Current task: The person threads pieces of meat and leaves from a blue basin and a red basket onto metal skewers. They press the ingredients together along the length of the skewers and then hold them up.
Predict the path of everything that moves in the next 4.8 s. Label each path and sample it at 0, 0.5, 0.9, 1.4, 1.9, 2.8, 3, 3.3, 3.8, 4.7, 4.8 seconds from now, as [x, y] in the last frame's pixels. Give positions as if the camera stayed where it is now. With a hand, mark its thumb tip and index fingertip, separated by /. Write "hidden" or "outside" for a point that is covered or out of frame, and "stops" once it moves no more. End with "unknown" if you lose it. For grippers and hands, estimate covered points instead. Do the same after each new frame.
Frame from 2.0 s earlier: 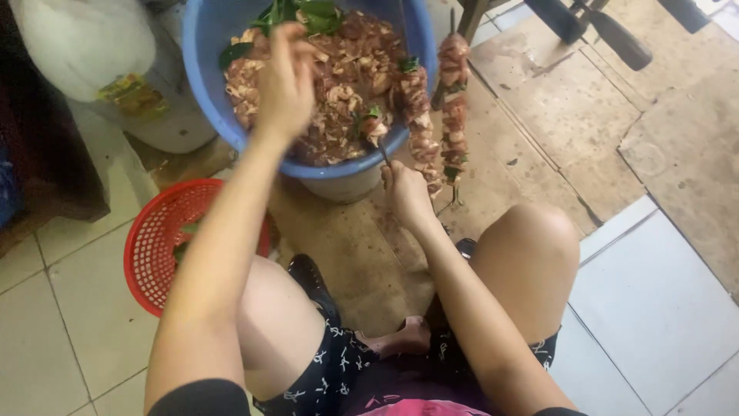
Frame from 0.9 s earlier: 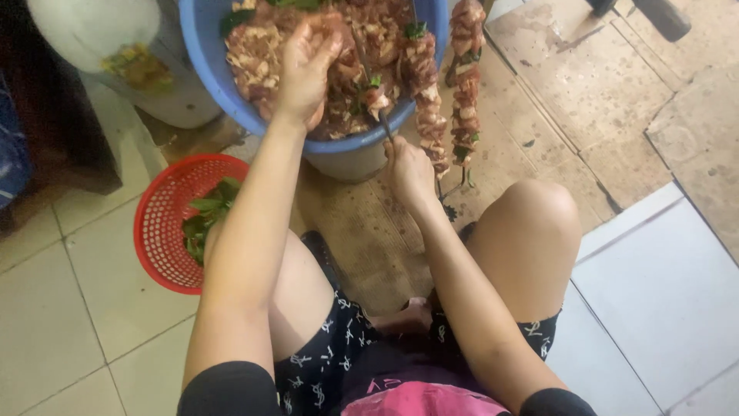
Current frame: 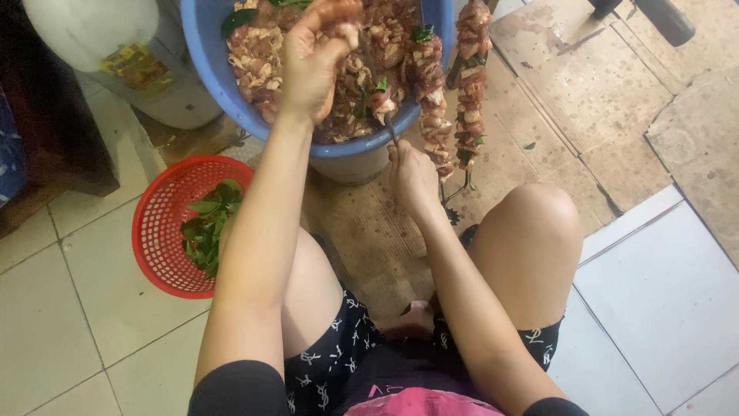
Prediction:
piece of raw meat: [345, 32] [350, 32] [368, 28] [387, 78] [383, 83] [367, 72] [368, 71] [369, 69] hidden hidden hidden
piece of raw meat: hidden hidden hidden hidden [354, 84] [366, 34] [367, 35] [372, 29] [377, 56] [385, 94] [385, 94]
left hand: [350, 33]/[351, 9] [347, 30]/[365, 19] [356, 32]/[376, 14] [374, 71]/[385, 49] [357, 82]/[364, 69] [360, 22]/[371, 6] [346, 30]/[369, 11] [364, 25]/[377, 9] [366, 35]/[378, 11] [359, 103]/[349, 82] [363, 67]/[353, 55]

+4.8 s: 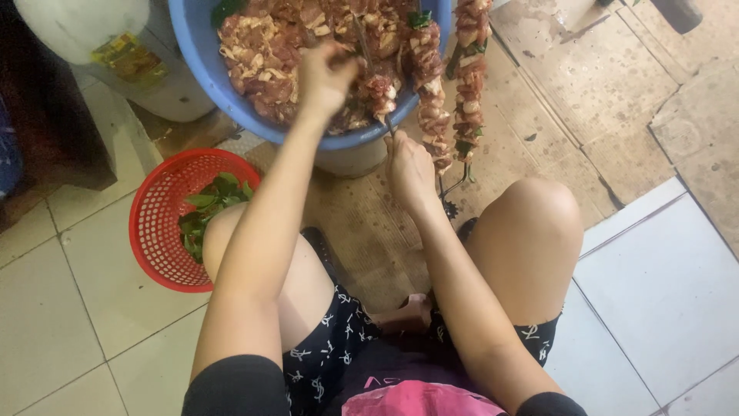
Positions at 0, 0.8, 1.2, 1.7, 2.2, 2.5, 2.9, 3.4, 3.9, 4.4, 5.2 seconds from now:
green leaf: hidden hidden hidden [318, 3] [344, 46] [353, 12] [375, 76] [373, 77] [370, 76] [370, 76] [377, 89]
piece of raw meat: hidden hidden hidden hidden hidden hidden hidden [342, 56] [337, 19] [350, 16] [377, 92]
left hand: [356, 58]/[346, 46] [366, 76]/[384, 64] outside [305, 18]/[303, 1] [334, 31]/[344, 29] [346, 19]/outside [358, 67]/[365, 65] [341, 58]/[337, 58] [343, 14]/[352, 13] [349, 6]/[359, 14] [368, 91]/[370, 49]

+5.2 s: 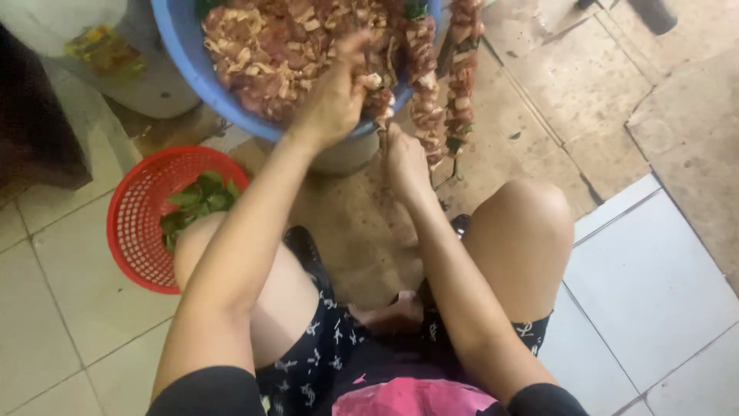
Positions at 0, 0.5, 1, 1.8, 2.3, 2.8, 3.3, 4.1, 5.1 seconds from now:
metal skewer with meat and leaves: [378, 97] [377, 89] [375, 84] [371, 87] [377, 87] [382, 99] [386, 114] [378, 87] [375, 88]
piece of raw meat: [371, 81] [371, 76] [368, 66] [363, 59] hidden hidden hidden hidden hidden
piece of raw meat: hidden hidden [341, 17] [354, 7] [342, 12] [369, 17] hidden hidden hidden
piece of raw meat: hidden hidden hidden hidden hidden hidden hidden [310, 0] outside
left hand: [361, 79]/[363, 35] [353, 91]/[358, 62] [347, 18]/[357, 8] [337, 12]/outside [338, 8]/outside outside [358, 23]/[372, 28] [310, 11]/outside outside

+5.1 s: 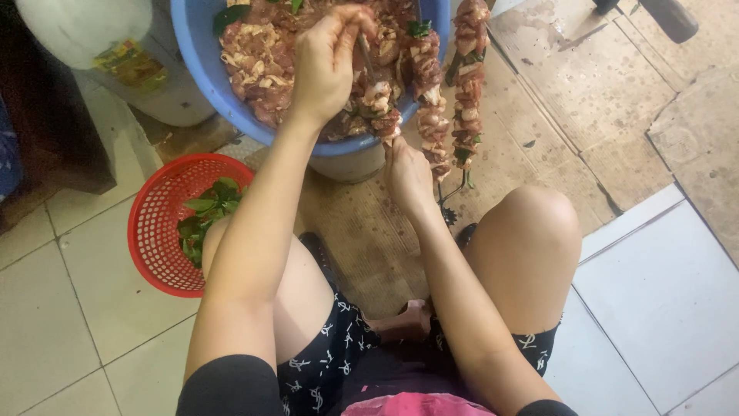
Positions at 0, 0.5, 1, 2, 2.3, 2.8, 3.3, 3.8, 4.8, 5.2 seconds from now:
metal skewer with meat and leaves: [381, 106] [381, 105] [383, 105] [381, 105] [384, 104] [378, 100] [374, 97] [369, 93] [375, 96] [368, 98]
piece of raw meat: [364, 25] [375, 80] [381, 84] hidden hidden hidden hidden hidden hidden hidden
piece of raw meat: hidden hidden [352, 77] [359, 43] [365, 34] [374, 81] [370, 81] [367, 79] hidden hidden
green leaf: hidden hidden hidden hidden hidden hidden [340, 10] [351, 20] hidden hidden
left hand: [357, 24]/[371, 18] [350, 66]/[359, 50] [361, 85]/[368, 76] [343, 31]/[357, 26] [348, 20]/[363, 15] outside [333, 18]/[336, 7] [357, 44]/[361, 25] [337, 40]/[339, 38] [332, 54]/[353, 21]

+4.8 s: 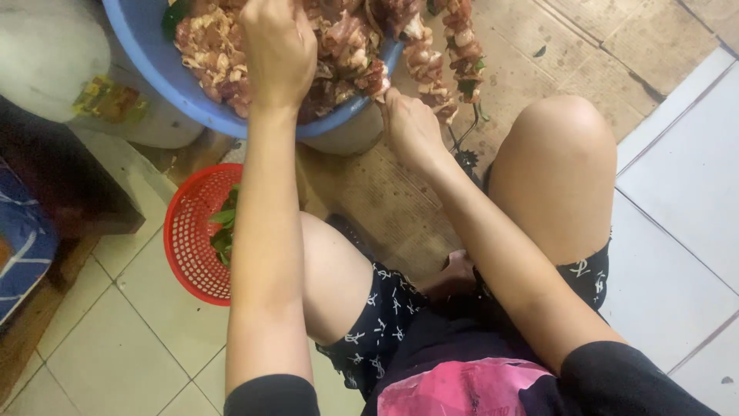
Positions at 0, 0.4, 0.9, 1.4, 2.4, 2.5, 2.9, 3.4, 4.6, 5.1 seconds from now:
green leaf: hidden hidden [344, 36] [344, 41] [338, 41] [338, 43] [337, 41] [336, 49] stops
left hand: [295, 3]/[296, 1] [292, 21]/outside [281, 23]/outside [231, 20]/[229, 4] [266, 61]/[259, 57] [267, 70]/[261, 65] [244, 5]/[245, 8] [287, 45]/[276, 39] [298, 92]/[313, 83] outside

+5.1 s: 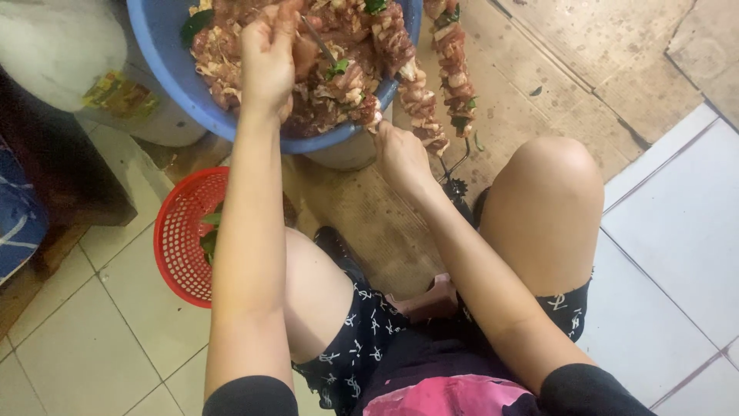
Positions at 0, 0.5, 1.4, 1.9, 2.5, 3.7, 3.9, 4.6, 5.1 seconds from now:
piece of raw meat: [289, 21] [311, 16] [330, 59] [333, 58] hidden hidden hidden hidden hidden
piece of raw meat: hidden hidden [291, 50] [313, 11] [344, 71] hidden hidden hidden hidden
piece of raw meat: hidden hidden hidden hidden hidden [285, 29] [303, 14] [337, 60] [313, 45]
left hand: [285, 4]/[309, 16] [308, 13]/outside [298, 46]/[302, 34] [304, 17]/outside [346, 37]/[347, 18] [287, 35]/[293, 24] [298, 19]/[311, 4] [319, 63]/[322, 28] [308, 49]/[312, 39]

